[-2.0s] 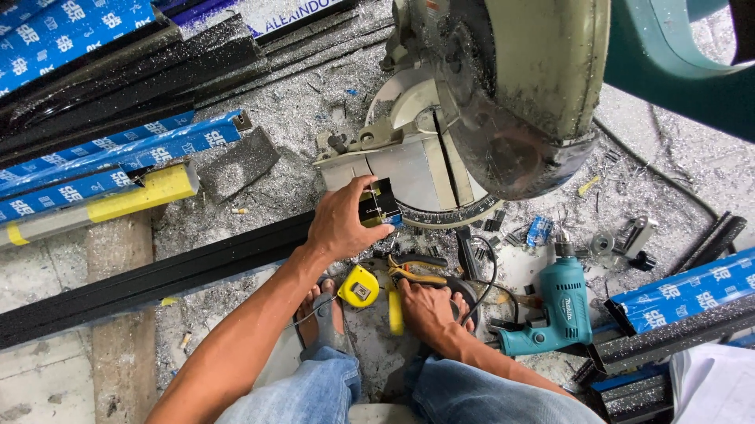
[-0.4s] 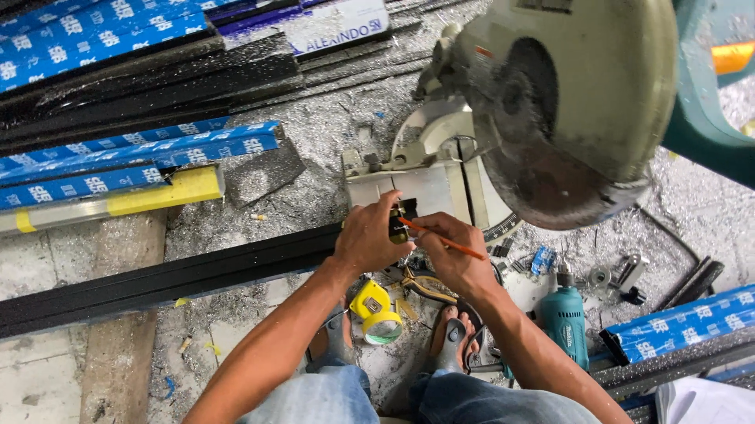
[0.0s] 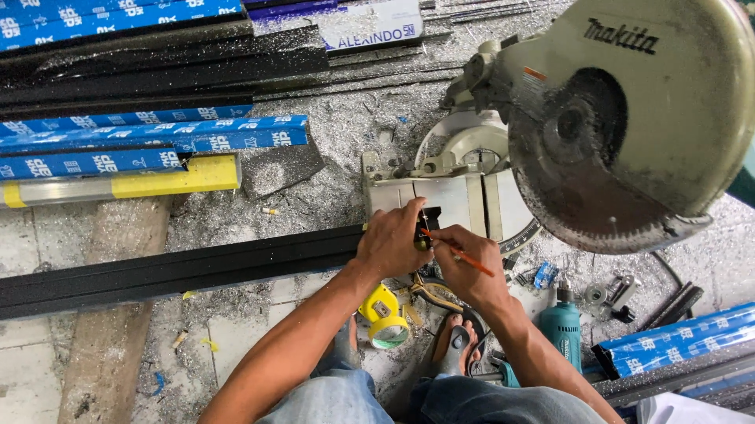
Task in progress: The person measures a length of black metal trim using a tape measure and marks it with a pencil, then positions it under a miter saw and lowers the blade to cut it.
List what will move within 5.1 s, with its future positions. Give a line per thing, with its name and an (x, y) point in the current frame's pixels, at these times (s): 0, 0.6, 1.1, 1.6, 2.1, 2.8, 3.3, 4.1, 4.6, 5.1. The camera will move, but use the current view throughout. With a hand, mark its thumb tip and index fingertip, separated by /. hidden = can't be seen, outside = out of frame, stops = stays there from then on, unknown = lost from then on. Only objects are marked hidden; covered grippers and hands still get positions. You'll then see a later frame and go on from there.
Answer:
long black metal trim: (206, 267) (206, 262) (209, 263) (209, 261) (211, 265) (228, 272) (228, 272) (282, 240) (270, 230) (268, 229)
short metal profile offcut: (426, 227) (427, 216) (428, 216) (429, 216) (428, 216) (428, 304) (427, 358) stops
orange pencil: (460, 254) (442, 244) (442, 247) (441, 249) (439, 247) (433, 361) (420, 330) stops
Makita miter saw head with teal handle: (631, 118) (631, 118) (631, 118) (631, 118) (631, 118) (631, 118) (631, 118) (628, 124) (615, 157) (594, 176)
left hand: (437, 253)/(424, 201) (413, 247)/(424, 202) (414, 248)/(425, 203) (424, 242)/(427, 203) (423, 245)/(426, 207) (437, 312)/(439, 279) (356, 298)/(347, 239) (398, 240)/(371, 175) (395, 233)/(371, 187) (397, 235)/(373, 189)
right hand: (440, 245)/(429, 238) (426, 234)/(420, 234) (429, 236)/(422, 239) (429, 234)/(422, 240) (427, 232)/(422, 241) (433, 346)/(421, 317) (638, 335)/(635, 320) outside (737, 233)/outside (682, 269)/outside

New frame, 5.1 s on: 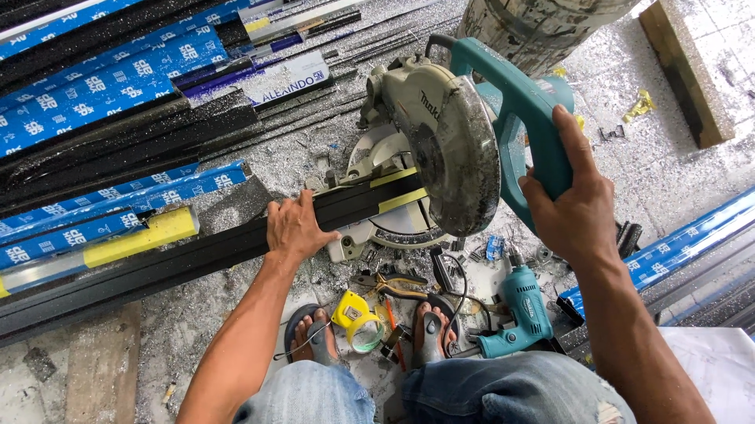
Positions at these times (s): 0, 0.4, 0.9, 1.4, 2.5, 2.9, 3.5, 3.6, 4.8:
left hand: (343, 238)/(311, 203) (342, 237)/(311, 203) (341, 237)/(311, 205) (342, 237)/(311, 204) (335, 239)/(307, 203) (333, 238)/(302, 203) (326, 241)/(296, 205) (323, 241)/(295, 207) (319, 242)/(296, 208)
right hand: (527, 181)/(562, 109) (526, 185)/(559, 120) (526, 186)/(559, 122) stops

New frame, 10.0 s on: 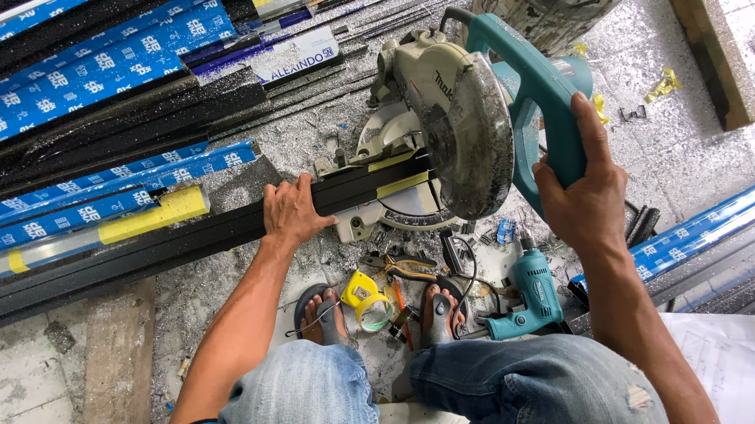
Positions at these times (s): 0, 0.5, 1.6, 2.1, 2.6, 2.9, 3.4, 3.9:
left hand: (340, 222)/(309, 185) (341, 222)/(311, 185) (344, 220)/(313, 183) (346, 220)/(314, 182) (347, 219)/(316, 183) (347, 219)/(316, 184) (347, 219)/(319, 175) (350, 218)/(321, 175)

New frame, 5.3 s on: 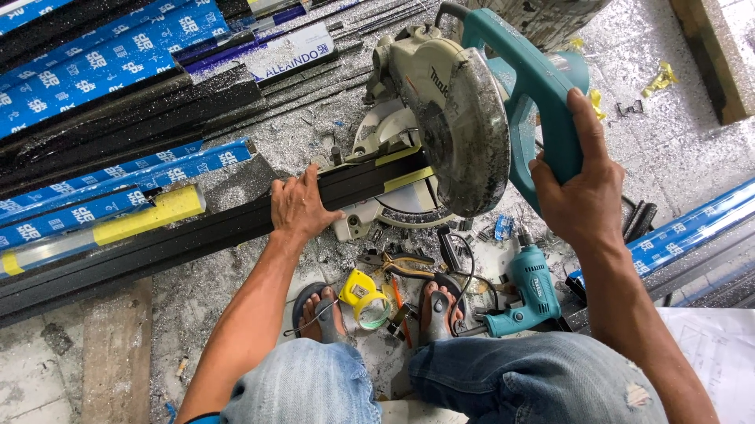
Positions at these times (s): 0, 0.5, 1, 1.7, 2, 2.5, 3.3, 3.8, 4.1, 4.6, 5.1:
left hand: (346, 217)/(317, 172) (337, 219)/(307, 175) (304, 225)/(294, 184) (315, 222)/(302, 178) stops

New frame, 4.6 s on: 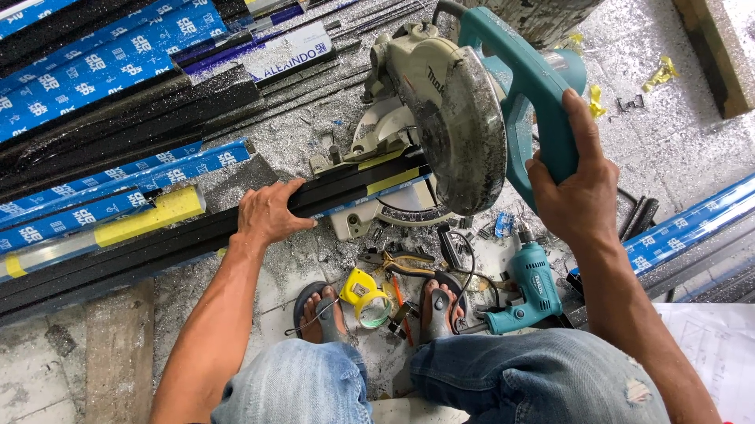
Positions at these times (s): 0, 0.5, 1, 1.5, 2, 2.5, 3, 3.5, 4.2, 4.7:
left hand: (314, 223)/(300, 179) (316, 222)/(303, 179) (319, 220)/(306, 177) (323, 219)/(308, 176) (325, 219)/(308, 174) (326, 219)/(300, 170) (329, 220)/(302, 171) (329, 218)/(301, 167) stops

